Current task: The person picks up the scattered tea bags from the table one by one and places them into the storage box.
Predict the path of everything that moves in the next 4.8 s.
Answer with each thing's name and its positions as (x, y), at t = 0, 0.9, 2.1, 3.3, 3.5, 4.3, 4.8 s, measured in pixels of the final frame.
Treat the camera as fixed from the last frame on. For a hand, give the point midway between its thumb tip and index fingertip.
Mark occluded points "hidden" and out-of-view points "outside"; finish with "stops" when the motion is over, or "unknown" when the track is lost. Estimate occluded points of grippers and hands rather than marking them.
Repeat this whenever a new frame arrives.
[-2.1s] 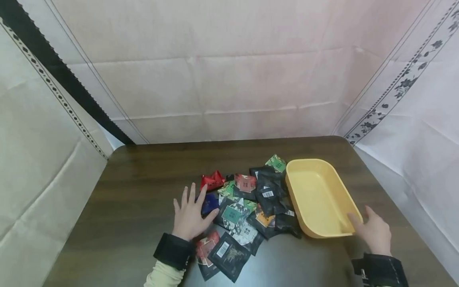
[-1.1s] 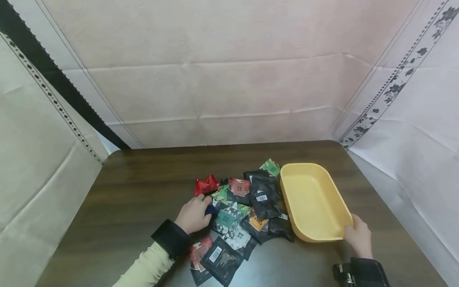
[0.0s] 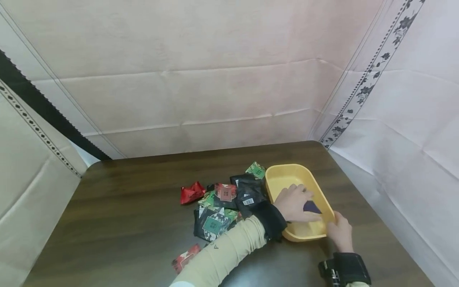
dark purple tea packet: (311, 207) (306, 224) stops
shiny red tea packet: (192, 193) hidden (216, 189) (305, 204) (303, 204) (294, 204) (294, 204)
black tea bag with pinkish-red label: (226, 195) (226, 195) (226, 195) (226, 195) (226, 195) (231, 198) (234, 200)
left hand: (315, 206) (219, 182) (216, 191) (309, 206) (314, 205) (242, 190) (234, 199)

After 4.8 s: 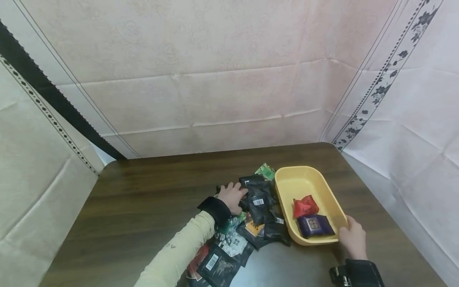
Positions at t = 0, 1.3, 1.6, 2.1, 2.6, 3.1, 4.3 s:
black tea bag with pinkish-red label: (243, 201) (292, 196) (321, 211) (321, 219) stops
left hand: (243, 199) (293, 196) (323, 210) (323, 212) (259, 189) (228, 201) (274, 192)

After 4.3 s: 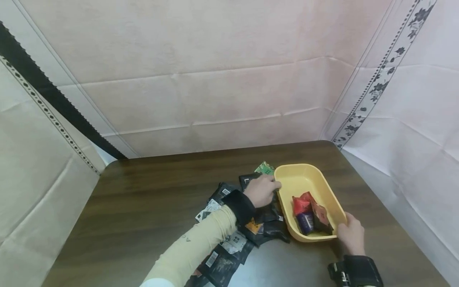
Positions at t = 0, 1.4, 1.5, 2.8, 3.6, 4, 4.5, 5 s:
black tea bag with teal label: (219, 219) (219, 219) (219, 219) (217, 228) (270, 207) (314, 217) (318, 224) (318, 224)
left hand: (274, 190) (299, 203) (290, 202) (226, 215) (268, 210) (313, 211) (330, 214) (281, 202)

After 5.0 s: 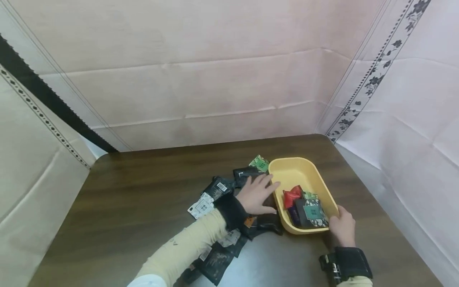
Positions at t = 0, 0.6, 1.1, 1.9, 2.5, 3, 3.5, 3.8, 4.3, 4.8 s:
black tea bag with white label: (202, 208) (207, 210) (212, 211) (248, 206) (316, 209) (316, 212) (306, 207) stops
left hand: (276, 197) (222, 206) (215, 207) (251, 197) (317, 208) (318, 209) (275, 192) (251, 190) (223, 193) (223, 194)

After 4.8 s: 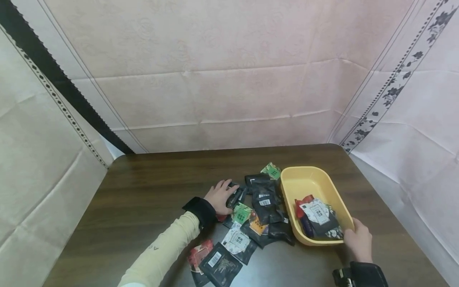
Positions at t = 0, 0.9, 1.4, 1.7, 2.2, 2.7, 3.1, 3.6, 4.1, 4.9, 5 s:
black tea bag with barcode: (234, 195) (239, 188) (260, 186) (274, 188) (312, 206) (330, 219) (328, 220) (319, 226) stops
left hand: (235, 198) (239, 192) (260, 193) (275, 197) (310, 209) (330, 223) (328, 221) (291, 207) (262, 203) (227, 209) (225, 212)

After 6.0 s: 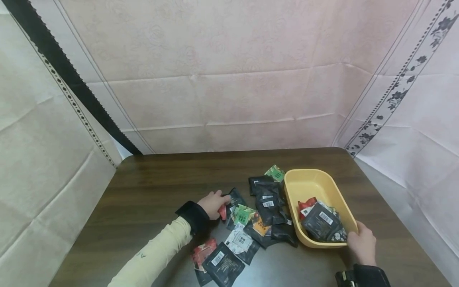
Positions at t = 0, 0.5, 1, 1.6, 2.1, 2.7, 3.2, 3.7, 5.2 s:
black tea bag with bright red label: (222, 211) (269, 200) (321, 211) (328, 222) stops
black tea bag with barcode: (235, 199) (235, 199) (235, 199) (235, 199) (235, 199) (235, 199) (235, 199) (232, 198) (334, 209)
left hand: (223, 210) (266, 200) (320, 210) (327, 216) (296, 200) (242, 196) (236, 206) (228, 205) (323, 208)

